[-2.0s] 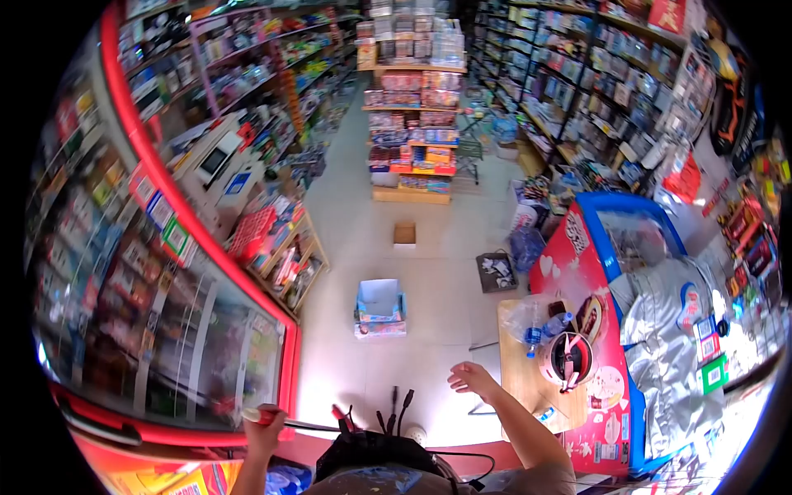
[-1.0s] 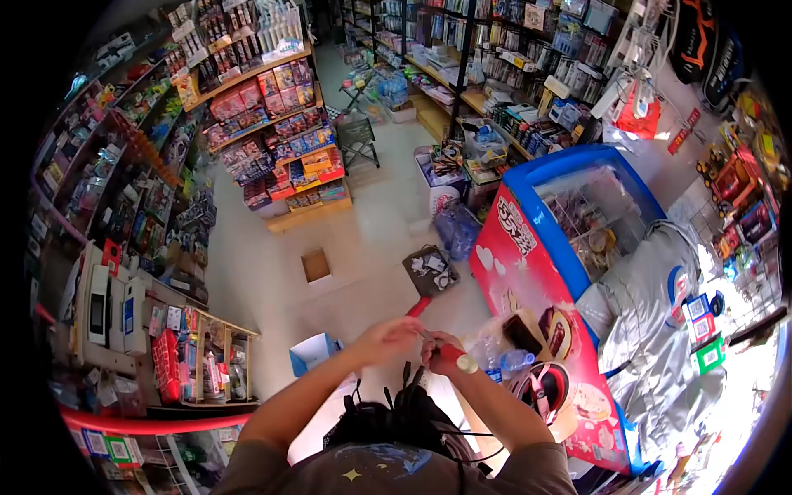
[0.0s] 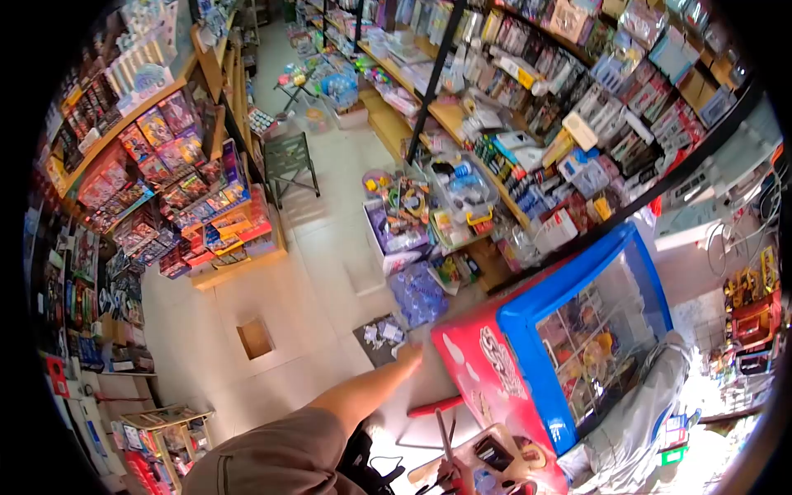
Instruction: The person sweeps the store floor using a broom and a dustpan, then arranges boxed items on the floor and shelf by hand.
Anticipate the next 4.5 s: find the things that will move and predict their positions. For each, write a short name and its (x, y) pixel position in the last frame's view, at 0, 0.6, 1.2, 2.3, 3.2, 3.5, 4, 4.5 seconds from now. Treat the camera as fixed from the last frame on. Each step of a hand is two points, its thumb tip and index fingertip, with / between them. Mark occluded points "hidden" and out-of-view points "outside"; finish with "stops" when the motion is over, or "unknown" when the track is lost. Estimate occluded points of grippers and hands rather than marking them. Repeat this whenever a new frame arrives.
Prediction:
red broom with metal handle: (443, 436) (454, 441) (453, 450) (346, 356) (342, 129) (338, 98) (335, 66) (336, 75)
black long-handled dustpan: (381, 338) (398, 350) (317, 339) (272, 313) (278, 139) (295, 103) (307, 71) (332, 59)
left hand: (422, 344)/(420, 351) (419, 326)/(417, 337) (377, 391)/(365, 388) (245, 312)/(248, 322) (261, 149)/(256, 154) (285, 109)/(281, 113) (310, 77)/(304, 81) (326, 65)/(321, 66)
right hand: (454, 459)/(449, 466) (464, 468)/(455, 472) (467, 469)/(464, 477) (401, 442)/(401, 443) (364, 173)/(367, 179) (356, 120)/(359, 125) (348, 77)/(337, 77) (346, 80)/(339, 82)

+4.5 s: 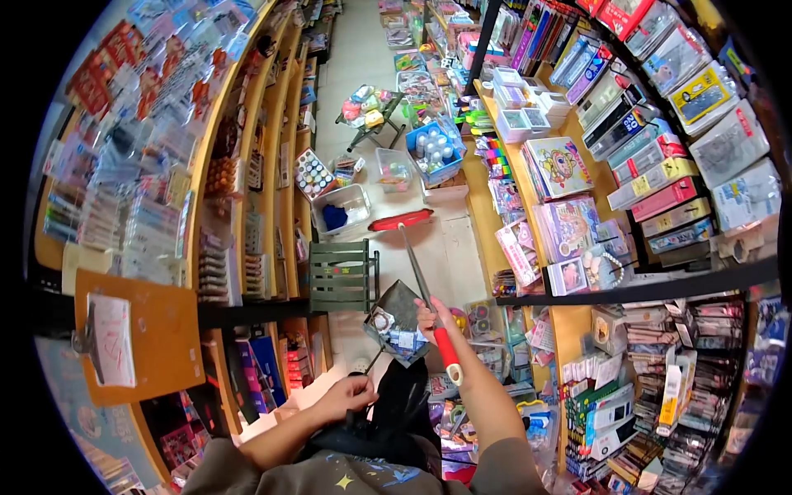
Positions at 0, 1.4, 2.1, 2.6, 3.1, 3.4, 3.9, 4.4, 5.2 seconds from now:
red broom with metal handle: (416, 270) (477, 275) (471, 258) (459, 274) (457, 282) (468, 285) (472, 285) (473, 293) (478, 293)
black long-handled dustpan: (401, 322) (420, 297) (412, 260) (407, 225) (410, 218) (413, 228) stops
left hand: (379, 396)/(367, 400) (420, 317)/(413, 324) (404, 216)/(389, 221) (386, 151)/(372, 157) (393, 131)/(375, 136) (398, 135)/(383, 143) (409, 156)/(394, 155) (407, 179)/(398, 178) (412, 184)/(416, 174)
right hand: (431, 296)/(418, 300) (493, 335)/(492, 346) (483, 310)/(478, 322) (463, 351)/(455, 360) (452, 337)/(441, 345) (459, 354)/(443, 358) (459, 352)/(443, 354) (459, 357)/(444, 361) (468, 358)/(451, 361)

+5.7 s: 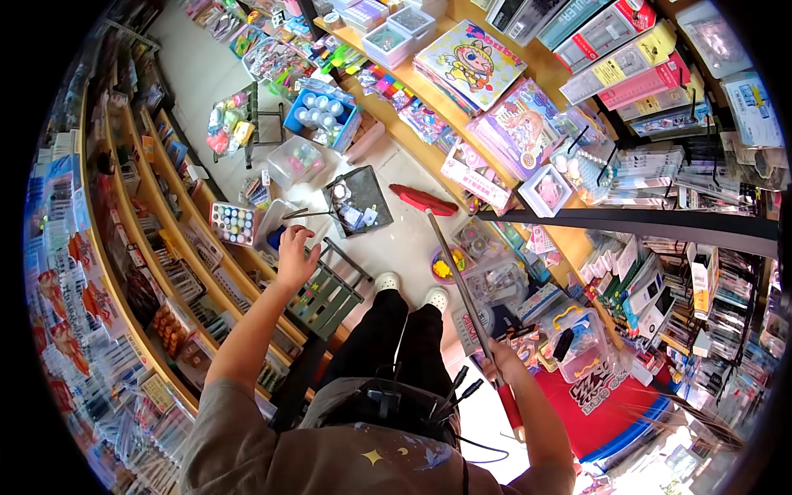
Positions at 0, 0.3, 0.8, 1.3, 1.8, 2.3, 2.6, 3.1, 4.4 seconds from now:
red broom with metal handle: (454, 269) (436, 252) (423, 247) (412, 233) (434, 270) (419, 318) (423, 340) (444, 343) (446, 345)
left hand: (316, 248)/(311, 237) (323, 258)/(319, 248) (320, 271)/(315, 262) (306, 256)/(299, 242) (340, 249)/(337, 246) (395, 254)/(394, 260) (393, 279)/(392, 282) (413, 292)/(417, 296) (430, 369)/(438, 362)
right hand: (489, 337)/(482, 350) (474, 309)/(465, 321) (465, 302)/(463, 315) (450, 281)/(449, 296) (480, 354)/(472, 364) (491, 467)/(497, 461) (504, 467)/(512, 468) (517, 455)/(519, 458) (455, 366)/(460, 378)

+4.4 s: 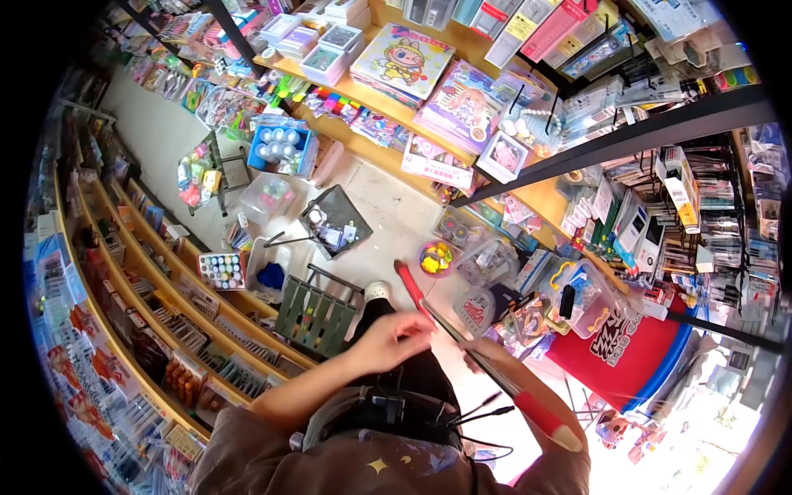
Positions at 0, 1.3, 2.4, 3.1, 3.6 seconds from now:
red broom with metal handle: (445, 325) (460, 328) (440, 284) (440, 304) (403, 284)
purple round tub of yellow toys: (436, 257) (424, 255) (333, 296) (317, 315) (315, 322)
left hand: (427, 341)/(434, 334) (411, 265)/(410, 266) (321, 318)/(321, 311) (305, 336)/(306, 332) (304, 346)/(306, 340)
right hand: (460, 344)/(468, 354) (489, 368)/(482, 370) (457, 289)/(454, 294) (441, 310)/(442, 316) (403, 296)/(405, 305)

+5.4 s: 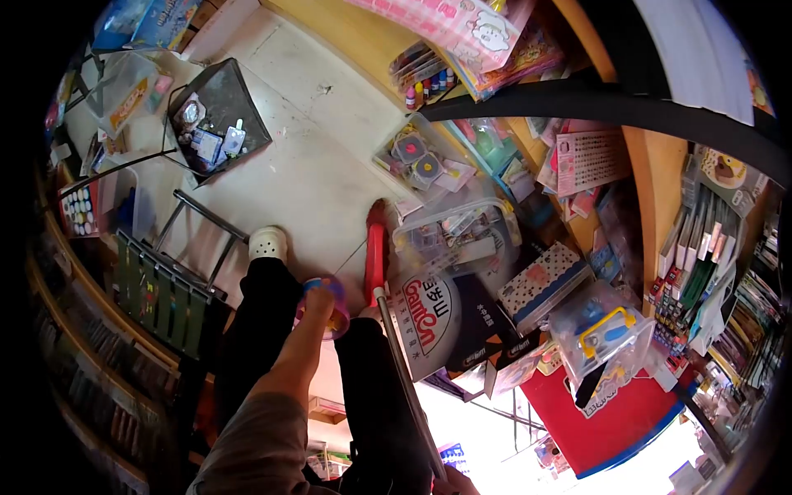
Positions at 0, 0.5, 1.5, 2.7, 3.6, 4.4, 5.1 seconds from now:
red broom with metal handle: (398, 356) (398, 352) (386, 404) (230, 457) (225, 355) (212, 358) (295, 381)
clear plastic box of round items: (421, 161) (421, 161) (117, 224) hidden hidden hidden hidden
left hand: (326, 299)/(325, 298) (386, 184)/(381, 191) (184, 257)/(186, 263) (104, 365)/(105, 367) (107, 363)/(109, 363) (100, 343)/(103, 350) (137, 333)/(140, 334)
right hand: (437, 476)/(431, 475) (429, 467)/(426, 461) outside outside (256, 405)/(270, 439) (237, 401)/(243, 443) (328, 417)/(329, 456)

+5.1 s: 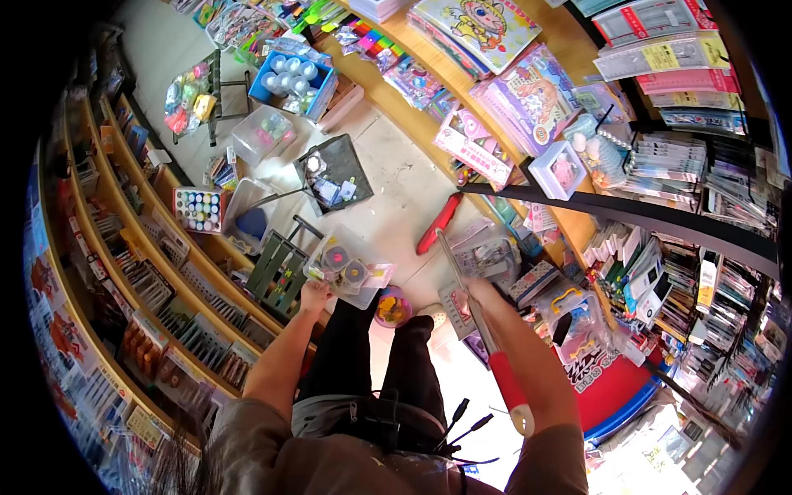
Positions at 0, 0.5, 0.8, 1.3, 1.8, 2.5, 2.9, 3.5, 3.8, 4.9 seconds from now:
red broom with metal handle: (454, 266) (438, 252) (424, 241) (420, 228) (410, 217) (426, 228) (443, 256) (453, 233) (459, 225) (436, 216)
clear plastic box of round items: (348, 266) (328, 272) (318, 265) (323, 267) (327, 268) (335, 267) (362, 267) (423, 239) (435, 224) (458, 217)
left hand: (326, 283)/(326, 284) (313, 286)/(315, 291) (303, 286)/(305, 288) (309, 287)/(312, 290) (313, 287)/(316, 286) (319, 286)/(322, 291) (342, 283)/(342, 291) (408, 249)/(406, 252) (419, 236)/(418, 238) (368, 229)/(367, 214)
right hand: (460, 278)/(458, 292) (446, 268)/(446, 281) (427, 258)/(431, 270) (422, 250)/(432, 258) (416, 240)/(425, 251) (447, 269)/(455, 273) (454, 289)/(455, 300) (483, 300)/(484, 293) (490, 303)/(490, 295) (457, 267)/(459, 267)

